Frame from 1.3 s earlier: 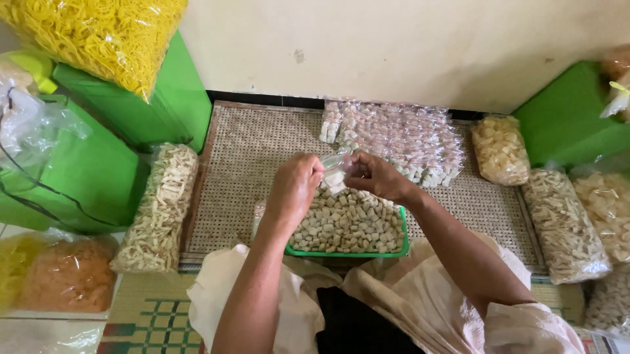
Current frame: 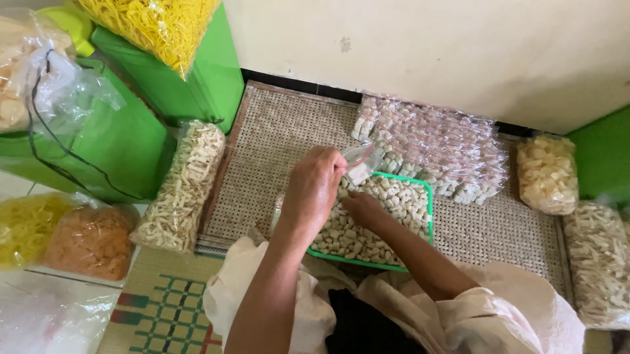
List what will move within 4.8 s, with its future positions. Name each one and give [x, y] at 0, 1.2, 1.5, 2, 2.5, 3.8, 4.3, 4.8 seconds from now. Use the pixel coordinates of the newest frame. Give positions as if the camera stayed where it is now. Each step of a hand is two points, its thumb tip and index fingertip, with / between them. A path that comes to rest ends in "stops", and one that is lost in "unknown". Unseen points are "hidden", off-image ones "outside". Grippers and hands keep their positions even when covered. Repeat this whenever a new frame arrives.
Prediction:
small clear zip bag of white snack pieces: [360, 164] [375, 184] [375, 188] [367, 198] [362, 200] [375, 162] [383, 169] [384, 167]
left hand: [340, 170]/[342, 168] [356, 187]/[355, 187] [354, 187]/[355, 188] [360, 197]/[360, 193] [353, 190]/[352, 187] [375, 181]/[366, 179] [385, 188]/[376, 180] [385, 190]/[383, 177]
right hand: [347, 209]/[347, 206] [395, 162]/[395, 147] [373, 173]/[374, 167] [375, 181]/[368, 181] [375, 200]/[368, 187] [397, 166]/[403, 163] [402, 175]/[408, 172] [402, 180]/[403, 171]

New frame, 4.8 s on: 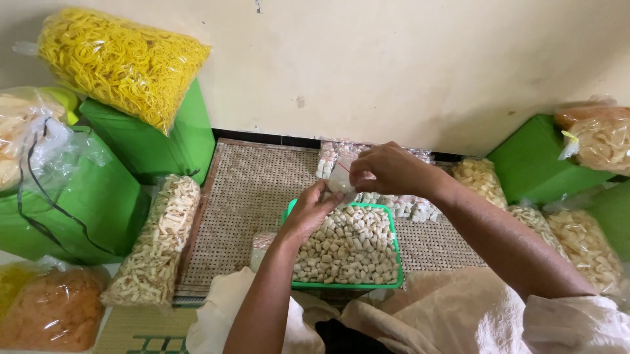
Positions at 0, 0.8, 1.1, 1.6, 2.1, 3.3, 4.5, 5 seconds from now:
small clear zip bag of white snack pieces: [341, 180] [340, 185] [346, 186] [340, 209] [340, 200] [322, 189] [329, 197] [334, 202]
small white snack piece: hidden hidden hidden hidden hidden hidden [351, 165] [337, 187]
left hand: [344, 197]/[342, 189] [354, 212]/[349, 194] [344, 192]/[335, 163] [331, 214]/[336, 203] [328, 198]/[327, 200] [305, 191]/[311, 187] [315, 193]/[319, 194] [320, 198]/[323, 198]
right hand: [356, 188]/[356, 182] [353, 197]/[357, 190] [359, 193]/[360, 188] [351, 212]/[352, 206] [354, 188]/[344, 180] [321, 230]/[317, 227] [357, 169]/[352, 156] [344, 190]/[337, 181]

